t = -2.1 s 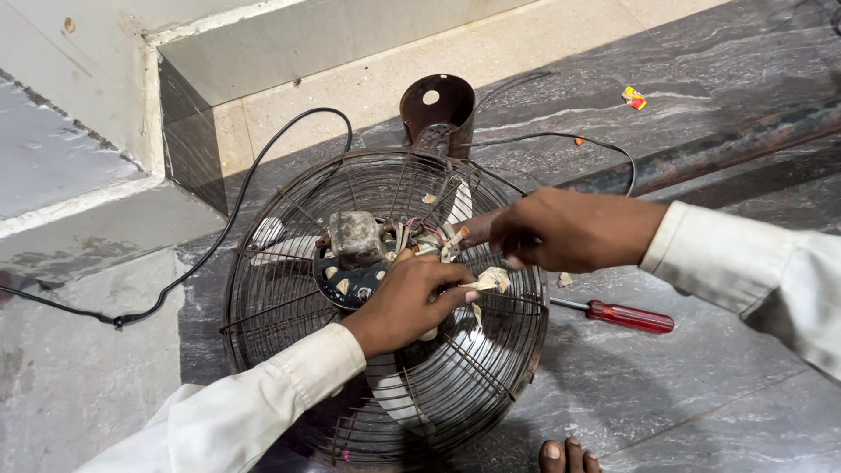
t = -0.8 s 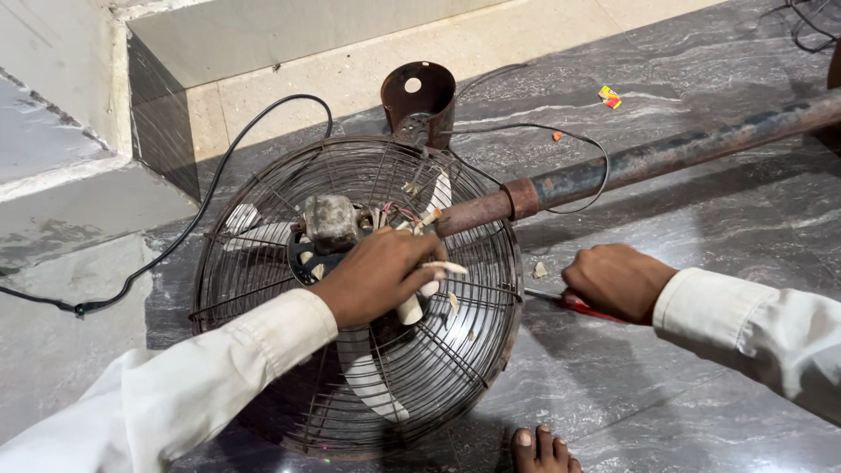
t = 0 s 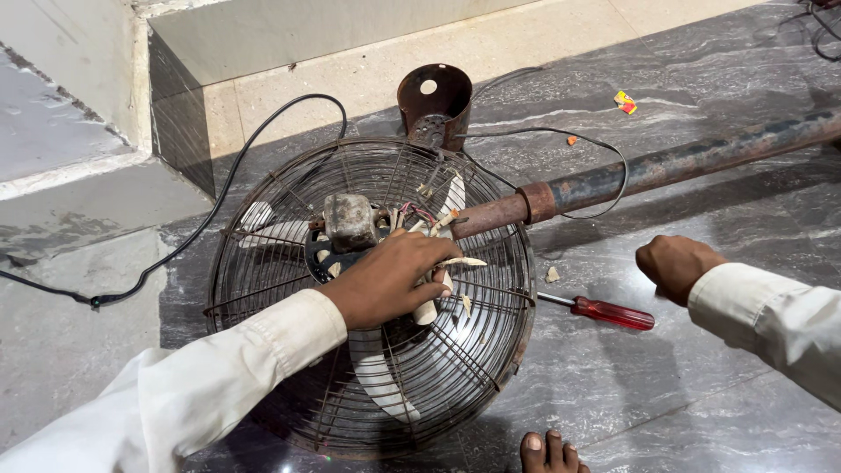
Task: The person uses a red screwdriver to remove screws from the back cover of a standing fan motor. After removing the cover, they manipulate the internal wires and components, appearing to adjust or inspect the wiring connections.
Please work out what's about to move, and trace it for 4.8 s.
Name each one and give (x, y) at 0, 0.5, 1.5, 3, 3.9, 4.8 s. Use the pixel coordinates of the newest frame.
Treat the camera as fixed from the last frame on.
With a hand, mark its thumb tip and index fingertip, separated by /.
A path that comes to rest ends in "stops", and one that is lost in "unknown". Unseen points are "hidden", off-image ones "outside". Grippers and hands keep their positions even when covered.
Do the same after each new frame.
white cylindrical capacitor: (424, 311) (424, 311) (424, 321) (549, 282) (511, 258) (493, 264)
white cylindrical capacitor: (443, 281) (440, 281) hidden hidden (487, 246) (486, 244)
bundle of taped motor wires: (428, 221) (430, 226) (430, 235) (444, 238) (441, 228) (431, 223)
left hand: (448, 290)/(457, 261) (444, 279)/(451, 240) (446, 299)/(439, 285) (419, 274)/(409, 262) (424, 275)/(406, 258) (426, 250)/(414, 260)
right hand: (656, 273)/(661, 277) (525, 290)/(503, 243) (479, 251)/(458, 228) (490, 279)/(510, 295) (515, 245)/(493, 237) (457, 222)/(481, 232)

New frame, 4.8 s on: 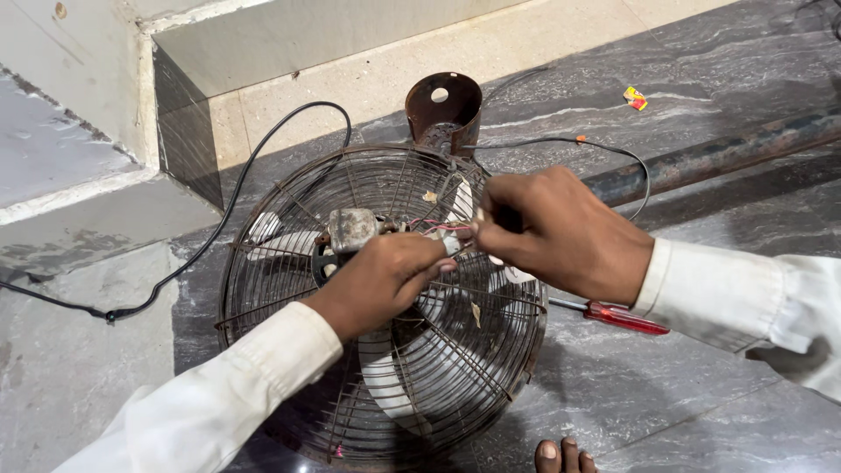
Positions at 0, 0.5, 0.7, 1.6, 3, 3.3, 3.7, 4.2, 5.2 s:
white cylindrical capacitor: (519, 273) (534, 267) (534, 267) (534, 267) (585, 281) (596, 251) (597, 264) (594, 323) (587, 228)
white cylindrical capacitor: (508, 250) (507, 249) (507, 249) (507, 249) (485, 304) (492, 308) (474, 307) (472, 311) (508, 308)
bundle of taped motor wires: (451, 230) (463, 224) (463, 224) (463, 224) (480, 255) (476, 251) (473, 250) (468, 250) (479, 251)
left hand: (447, 259)/(434, 268) (460, 314)/(456, 304) (441, 308)/(433, 302) (479, 395)/(524, 360) (507, 321)/(487, 308) (512, 321)/(489, 316) (516, 305)/(492, 303) (493, 321)/(472, 304) (524, 320)/(503, 323)
right hand: (480, 230)/(505, 239) (471, 316)/(496, 328) (502, 352)/(546, 374) (532, 304)/(532, 254) (580, 312)/(563, 292) (592, 270)/(581, 244) (596, 271)/(575, 248) (571, 344)/(590, 337) (576, 244)/(579, 224)

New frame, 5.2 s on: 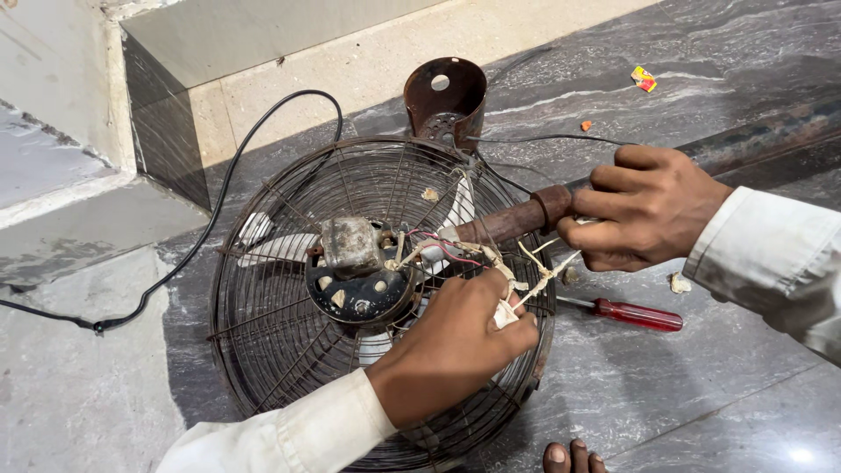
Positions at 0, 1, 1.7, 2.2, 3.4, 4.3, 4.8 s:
white cylindrical capacitor: (586, 223) (574, 303) (530, 330) stops
white cylindrical capacitor: (505, 315) (442, 350) (456, 326) (480, 337) (478, 363) (493, 348) (487, 344)
bundle of taped motor wires: (473, 254) (455, 253) (453, 252) (445, 250) (457, 266) (453, 258) (463, 263)
left hand: (522, 329)/(500, 329) (474, 287)/(472, 322) (488, 323)/(481, 289) (500, 336)/(484, 328) (496, 328)/(508, 341) (483, 318)/(471, 307) (465, 301)/(471, 288)
right hand: (574, 241)/(578, 220) (545, 316)/(564, 335) (512, 332)/(495, 263) (457, 280)/(467, 283) (494, 295)/(498, 317) (465, 306)/(475, 316) (483, 307)/(484, 304)

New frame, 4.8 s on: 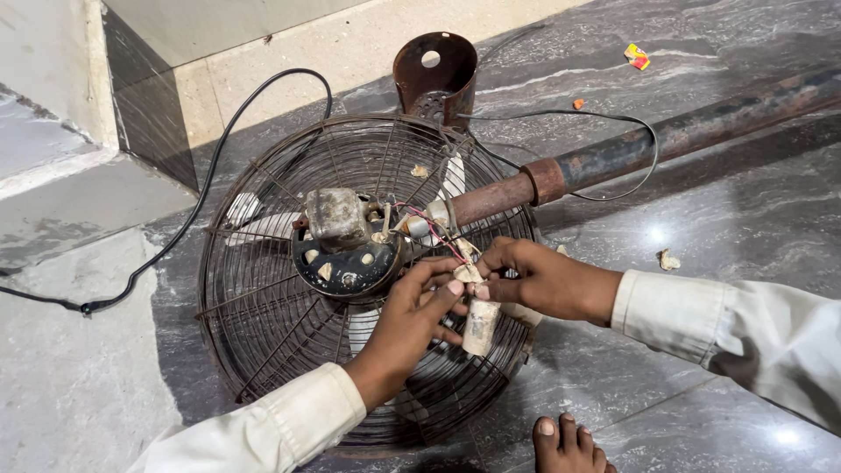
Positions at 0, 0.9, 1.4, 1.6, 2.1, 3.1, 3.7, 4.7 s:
white cylindrical capacitor: (480, 327) (498, 317) (509, 312) (501, 312) (531, 305) (539, 293) (545, 302) (515, 257)
bundle of taped motor wires: (455, 247) (445, 250) (447, 243) (454, 239) (456, 240) (458, 226) (461, 237) (472, 204)
left hand: (457, 285)/(463, 272) (491, 296)/(481, 318) (444, 266)/(461, 290) (471, 273)/(480, 276) (474, 268)/(481, 263) (490, 250)/(514, 222) (487, 266)/(494, 274) (463, 339)/(474, 325)
right hand: (475, 291)/(476, 288) (486, 293)/(482, 277) (483, 268)/(498, 282) (486, 250)/(487, 281) (491, 254)/(498, 286) (503, 242)/(494, 274) (495, 265)/(495, 298) (519, 255)/(517, 233)

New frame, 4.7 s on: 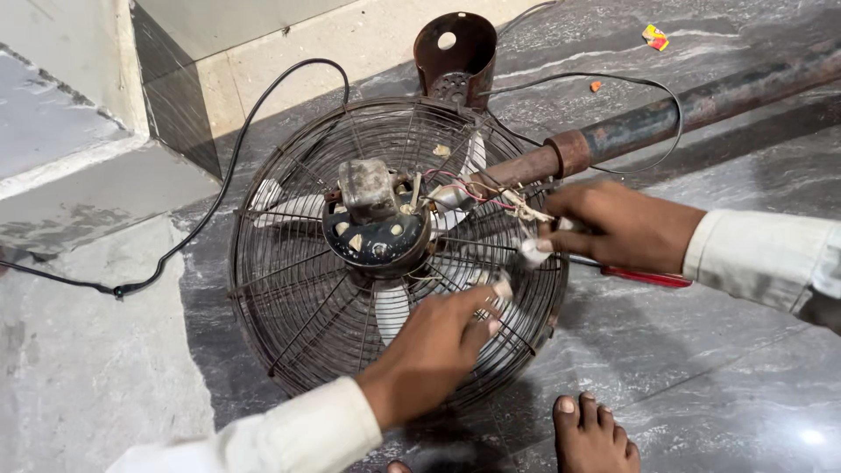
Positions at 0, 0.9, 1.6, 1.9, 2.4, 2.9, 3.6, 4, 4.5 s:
white cylindrical capacitor: hidden hidden (543, 421) (670, 242) (643, 196) (568, 206) hidden hidden hidden
white cylindrical capacitor: (535, 250) (586, 295) (656, 264) (683, 251) (726, 231) (635, 209) (512, 185) (503, 191) hidden
bundle of taped motor wires: (491, 196) (501, 223) (488, 181) (455, 187) (483, 176) (489, 210) (466, 206) (463, 210) (461, 214)
left hand: (481, 330)/(492, 316) (465, 244)/(482, 233) (469, 159)/(467, 154) (437, 187)/(436, 170) (470, 191)/(462, 164) (461, 208)/(455, 199) (472, 228)/(451, 229) (467, 243)/(442, 242) (455, 245)/(425, 260)
right hand: (539, 247)/(537, 226) (531, 274)/(548, 303) (639, 378)/(642, 365) (731, 337)/(732, 314) (706, 250)/(707, 220) (621, 237)/(616, 208) (493, 211)/(470, 180) (476, 233)/(468, 204) (489, 224)/(467, 199)

